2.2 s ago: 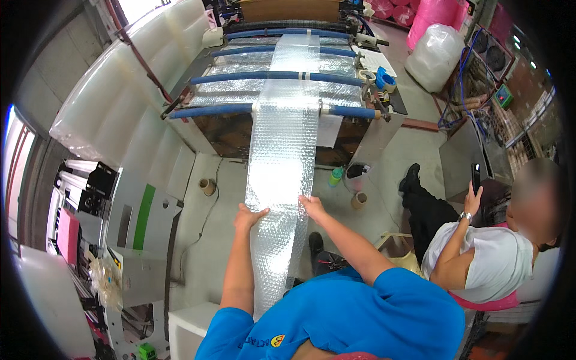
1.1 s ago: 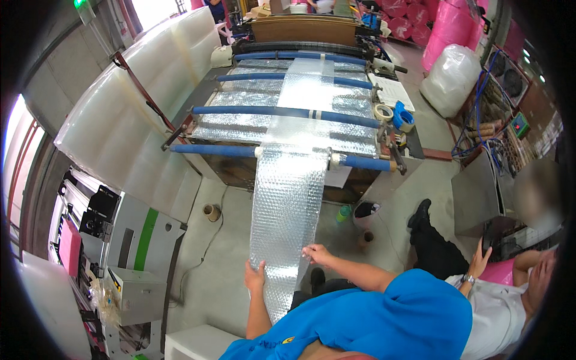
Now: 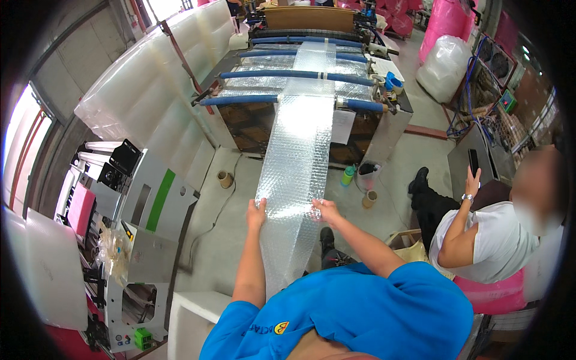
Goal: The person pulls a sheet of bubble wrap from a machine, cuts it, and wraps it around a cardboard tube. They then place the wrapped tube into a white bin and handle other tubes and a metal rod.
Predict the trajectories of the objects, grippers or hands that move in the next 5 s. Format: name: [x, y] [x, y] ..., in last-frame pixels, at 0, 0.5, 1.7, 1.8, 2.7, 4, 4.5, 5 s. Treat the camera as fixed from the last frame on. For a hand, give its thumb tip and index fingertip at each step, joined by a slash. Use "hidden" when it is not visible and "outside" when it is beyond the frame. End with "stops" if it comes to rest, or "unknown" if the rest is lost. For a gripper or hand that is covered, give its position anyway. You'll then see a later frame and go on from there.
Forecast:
long clear bubble wrap sheet: [295, 171] [300, 163] [302, 154] [301, 147] [303, 163] [305, 135] [305, 156] [300, 159]
left hand: [265, 199]/[256, 202] [272, 205]/[264, 209] [282, 184]/[267, 185] [282, 182]/[266, 183] [283, 202]/[269, 200] [294, 157]/[282, 159] [294, 202]/[287, 205] [277, 210]/[260, 210]
right hand: [314, 201]/[312, 206] [315, 207]/[315, 212] [314, 199]/[315, 198] [315, 195]/[316, 195] [290, 262]/[286, 259] [326, 158]/[330, 156] [312, 273]/[315, 273] [318, 184]/[317, 188]

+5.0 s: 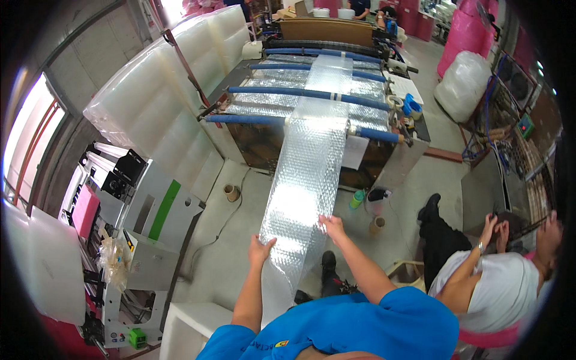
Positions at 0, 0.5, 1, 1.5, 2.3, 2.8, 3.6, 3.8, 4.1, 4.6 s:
long clear bubble wrap sheet: [304, 189] [300, 192] [309, 183] [308, 183] [311, 166] [309, 181] [302, 201] [303, 194] [306, 184] [301, 173]
left hand: [275, 241]/[259, 238] [274, 240]/[260, 235] [280, 246]/[269, 246] [281, 239]/[271, 242] [283, 187]/[281, 196] [274, 219]/[281, 229] [271, 255]/[261, 250] [271, 257]/[262, 254] [269, 257]/[262, 260] [268, 234]/[260, 242]
right hand: [321, 217]/[320, 220] [319, 214]/[318, 217] [320, 222]/[319, 225] [322, 215]/[322, 220] [330, 179]/[341, 171] [279, 245]/[271, 249] [314, 236]/[312, 238] [315, 238]/[313, 240] [315, 242]/[313, 246] [317, 218]/[314, 222]

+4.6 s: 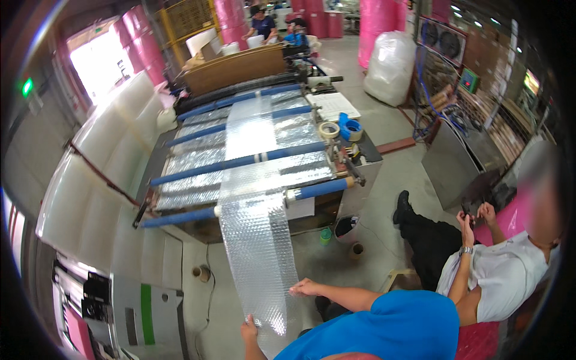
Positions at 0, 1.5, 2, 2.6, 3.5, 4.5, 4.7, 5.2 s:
long clear bubble wrap sheet: [257, 247] [260, 301] [266, 281] [269, 259] [265, 250] [274, 322] [280, 323] [270, 292]
left hand: [251, 316]/[248, 324] [237, 348]/[234, 349] [249, 338]/[250, 339] [260, 334]/[260, 337] [246, 278]/[244, 284] [264, 338]/[256, 337] [262, 339]/[253, 336] [258, 339]/[256, 340]
right hand: [291, 289]/[291, 292] [297, 331]/[297, 336] [301, 322]/[303, 326] [307, 324]/[309, 324] [295, 261]/[295, 264] [305, 318]/[304, 317] [309, 313]/[308, 312] [306, 325]/[306, 326]

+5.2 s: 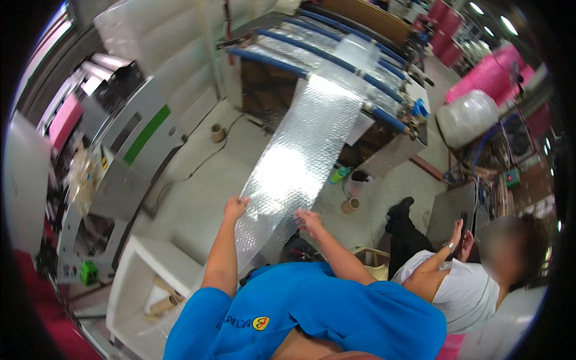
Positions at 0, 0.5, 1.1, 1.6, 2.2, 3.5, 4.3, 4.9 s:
long clear bubble wrap sheet: [292, 162] [302, 149] [297, 176] [236, 253] [261, 262] [308, 140] [309, 133] [282, 174]
left hand: [246, 198]/[241, 200] [251, 201]/[245, 205] [286, 144]/[277, 142] unknown
right hand: [298, 210]/[295, 212] [297, 212]/[295, 216] [326, 163]/[320, 167] [318, 157]/[319, 161] [345, 158]/[345, 161] [304, 181]/[301, 185] [323, 153]/[331, 149] [294, 195]/[296, 198]

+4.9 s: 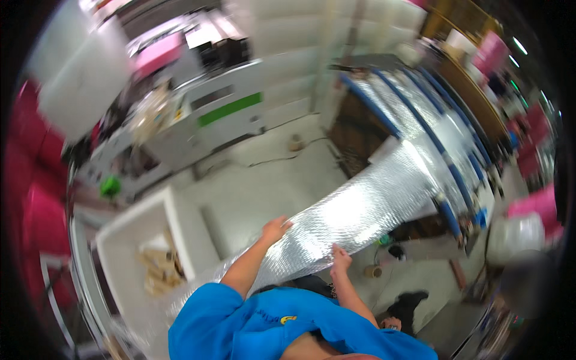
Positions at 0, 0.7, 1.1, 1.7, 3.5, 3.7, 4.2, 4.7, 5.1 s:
long clear bubble wrap sheet: [337, 220] [247, 287] [328, 220] [389, 197] [393, 190] [394, 189] [388, 192] [397, 185] [398, 181]
left hand: [293, 225]/[287, 221] [134, 292]/[130, 310] [163, 294]/[165, 293] [320, 230]/[315, 232] [376, 185]/[369, 177] [374, 185]/[366, 181] [358, 190]/[349, 187] [381, 171]/[369, 171] [384, 178]/[373, 173]
right hand: [336, 244]/[336, 247] [356, 236]/[355, 239] [338, 240]/[338, 244] [354, 226]/[353, 231] [387, 217]/[386, 215] [386, 219]/[387, 215] [377, 225]/[378, 222] [404, 209]/[404, 206] [398, 205]/[399, 204]

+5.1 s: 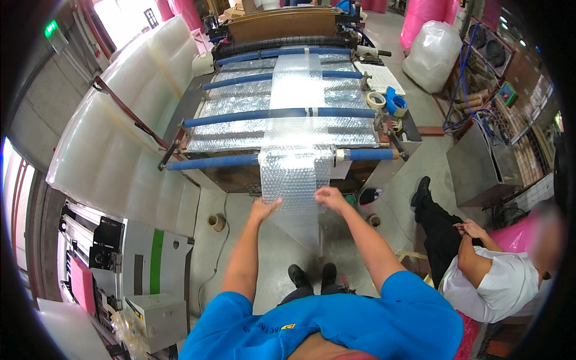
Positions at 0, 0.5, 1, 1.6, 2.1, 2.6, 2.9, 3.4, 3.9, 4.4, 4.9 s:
long clear bubble wrap sheet: [293, 184] [297, 203] [296, 214] [298, 206] [297, 204] [289, 182] [295, 175] [295, 193] [297, 206] stops
left hand: [280, 200]/[272, 203] [272, 231]/[264, 234] [277, 253]/[271, 245] [284, 251]/[278, 251] [284, 252]/[278, 254] [273, 215]/[267, 214] [268, 185]/[261, 185] [275, 226]/[266, 224] [266, 234]/[264, 235] [265, 234]/[257, 235] [265, 236]/[262, 235]
right hand: [317, 199]/[316, 197] [319, 234]/[319, 233] [320, 250]/[319, 252] [317, 254]/[319, 254] [316, 252]/[319, 253] [308, 213]/[312, 213] [310, 182]/[313, 180] [312, 221]/[310, 221] [322, 226]/[319, 224] [314, 236]/[315, 238] [319, 246]/[320, 243]

